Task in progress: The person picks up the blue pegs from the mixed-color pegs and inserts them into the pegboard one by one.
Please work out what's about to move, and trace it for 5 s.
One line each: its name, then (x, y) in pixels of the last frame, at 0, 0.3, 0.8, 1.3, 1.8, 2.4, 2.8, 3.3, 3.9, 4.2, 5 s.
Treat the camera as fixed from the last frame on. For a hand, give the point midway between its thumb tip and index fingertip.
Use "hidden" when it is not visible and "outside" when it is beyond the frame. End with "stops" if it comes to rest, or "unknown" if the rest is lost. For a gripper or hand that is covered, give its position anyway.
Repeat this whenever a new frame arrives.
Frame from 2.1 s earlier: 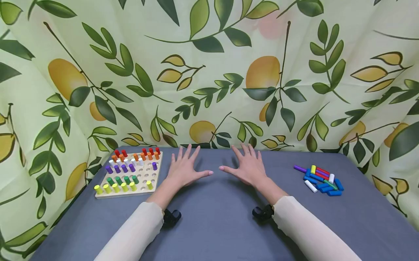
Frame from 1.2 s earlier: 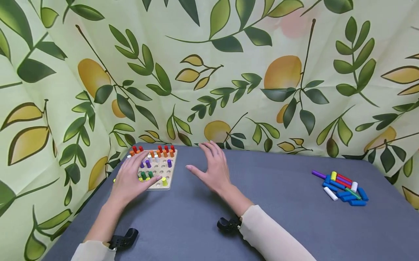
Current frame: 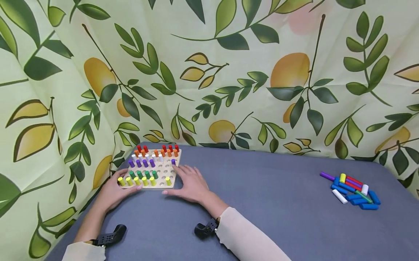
wooden pegboard with colored pegs: (151, 170) (151, 170) (153, 170) (161, 171) (173, 172) (190, 173) (205, 173) (226, 172) (249, 173) (259, 173) (261, 174)
left hand: (133, 179) (134, 181) (135, 183) (144, 183) (156, 184) (172, 186) (187, 185) (207, 185) (230, 184) (241, 185) (242, 186)
right hand: (169, 179) (170, 181) (173, 182) (180, 183) (193, 185) (211, 186) (226, 186) (248, 186) (272, 187) (284, 188) (287, 190)

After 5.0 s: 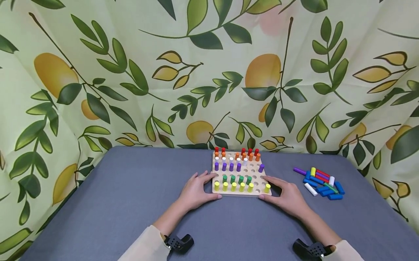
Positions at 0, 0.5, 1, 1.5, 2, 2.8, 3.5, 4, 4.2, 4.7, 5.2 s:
blue peg: (310, 183) (310, 183) (310, 183) (310, 183) (310, 183) (309, 182) (307, 183) (305, 180) (301, 175) (280, 163) (265, 164)
right hand: (264, 187) (264, 187) (271, 186) (297, 167) (311, 172) (310, 181) (307, 183) (305, 178) (300, 173) (280, 162) (265, 163)

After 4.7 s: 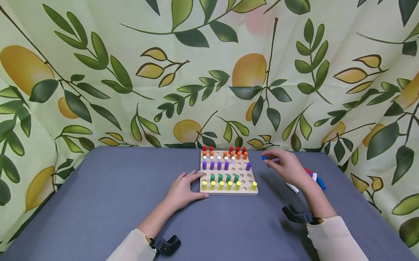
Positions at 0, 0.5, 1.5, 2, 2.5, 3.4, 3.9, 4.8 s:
blue peg: (266, 161) (252, 163) (250, 171) stops
right hand: (266, 160) (252, 161) (251, 171) (252, 171) (252, 172) (253, 174) (252, 174) (277, 167)

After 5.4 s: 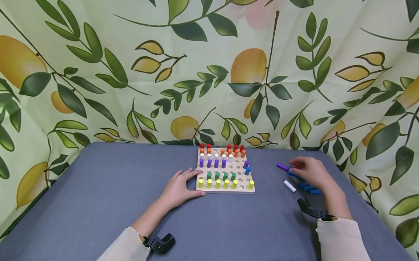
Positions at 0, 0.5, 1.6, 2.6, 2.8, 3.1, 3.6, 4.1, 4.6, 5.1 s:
blue peg: (297, 177) (299, 176) (293, 175) (272, 164) (267, 160) (262, 157) (244, 151) (239, 155) (241, 162) (240, 167)
right hand: (292, 168) (299, 174) (295, 175) (273, 161) (267, 158) (262, 154) (246, 149) (241, 154) (244, 161) (244, 166)

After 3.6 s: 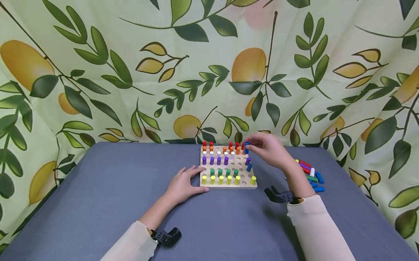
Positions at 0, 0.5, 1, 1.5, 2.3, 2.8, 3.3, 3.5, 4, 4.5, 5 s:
blue peg: (246, 148) (241, 152) (243, 158) (242, 164) stops
right hand: (248, 146) (243, 150) (246, 158) (246, 162) (244, 168) (245, 167) (270, 161) (282, 163) (295, 166) (290, 166) (291, 168)

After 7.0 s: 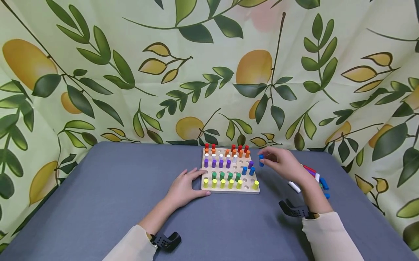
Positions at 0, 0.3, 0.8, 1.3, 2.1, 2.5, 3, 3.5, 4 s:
blue peg: (261, 160) (249, 158) (236, 160) (237, 165) (237, 169) stops
right hand: (263, 160) (251, 157) (237, 159) (239, 165) (238, 171) (238, 172) (239, 170) (259, 165) (286, 165)

